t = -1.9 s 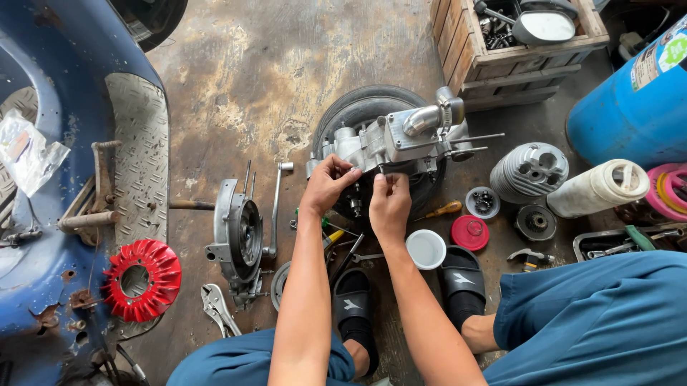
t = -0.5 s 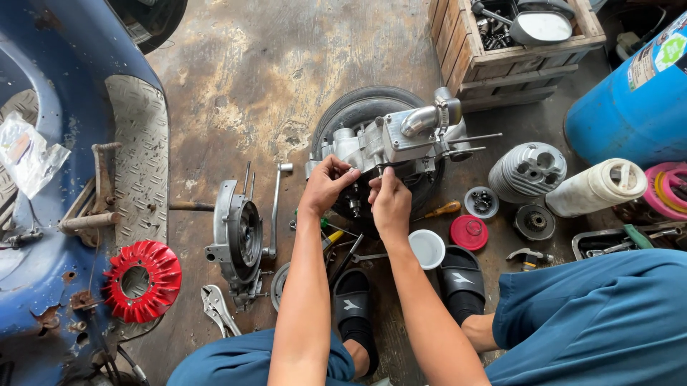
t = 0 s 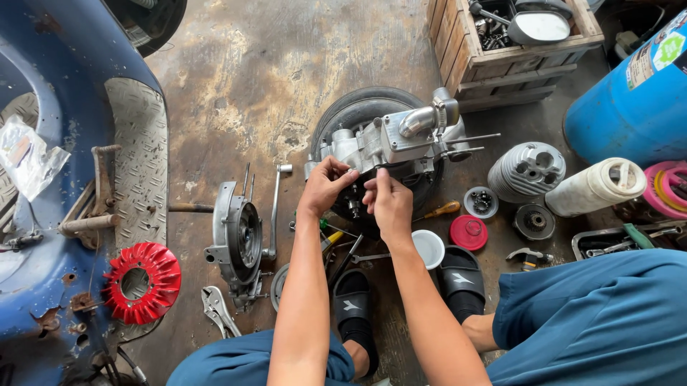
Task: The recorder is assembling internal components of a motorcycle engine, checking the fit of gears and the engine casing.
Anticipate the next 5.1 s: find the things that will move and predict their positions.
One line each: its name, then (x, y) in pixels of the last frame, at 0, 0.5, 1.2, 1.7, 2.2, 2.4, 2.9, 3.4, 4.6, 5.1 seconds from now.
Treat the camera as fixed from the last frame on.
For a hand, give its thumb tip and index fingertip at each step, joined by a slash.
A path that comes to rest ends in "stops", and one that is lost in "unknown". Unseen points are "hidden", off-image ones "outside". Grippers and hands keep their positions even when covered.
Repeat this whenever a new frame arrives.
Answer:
right hand: (383, 171)/(365, 187) (380, 175)/(370, 187) (383, 173)/(371, 188) (384, 172)/(374, 186) (381, 175)/(373, 187) (379, 174)/(382, 187) (373, 177)/(384, 180) (374, 174)/(379, 188) (378, 175)/(365, 189) (381, 173)/(368, 186)

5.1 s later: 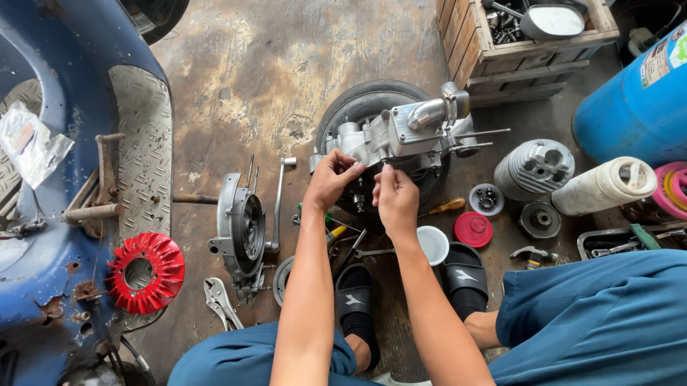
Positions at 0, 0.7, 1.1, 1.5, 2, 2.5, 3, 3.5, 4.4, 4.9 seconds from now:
left hand: (363, 167)/(354, 163) (362, 169)/(353, 164) (361, 170)/(353, 165) (361, 169)/(352, 165) (362, 168)/(353, 165) (361, 167)/(352, 163) (361, 168)/(352, 164) (361, 167)/(352, 163) (347, 157)/(348, 159) (345, 152)/(348, 161)
right hand: (388, 168)/(374, 180) (396, 166)/(374, 183) (392, 170)/(372, 184) (392, 169)/(370, 184) (384, 169)/(379, 182) (378, 171)/(382, 176) (390, 168)/(380, 185) (391, 170)/(385, 178) (415, 177)/(400, 183) (491, 197)/(469, 194)

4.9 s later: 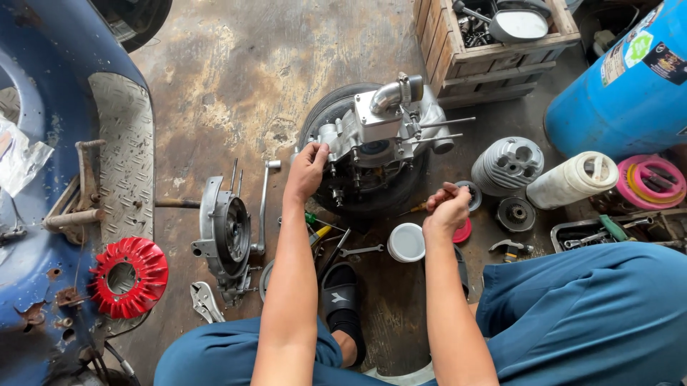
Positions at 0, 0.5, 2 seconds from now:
right hand: (468, 186)/(447, 184) (388, 189)/(387, 186) (400, 183)/(414, 168)

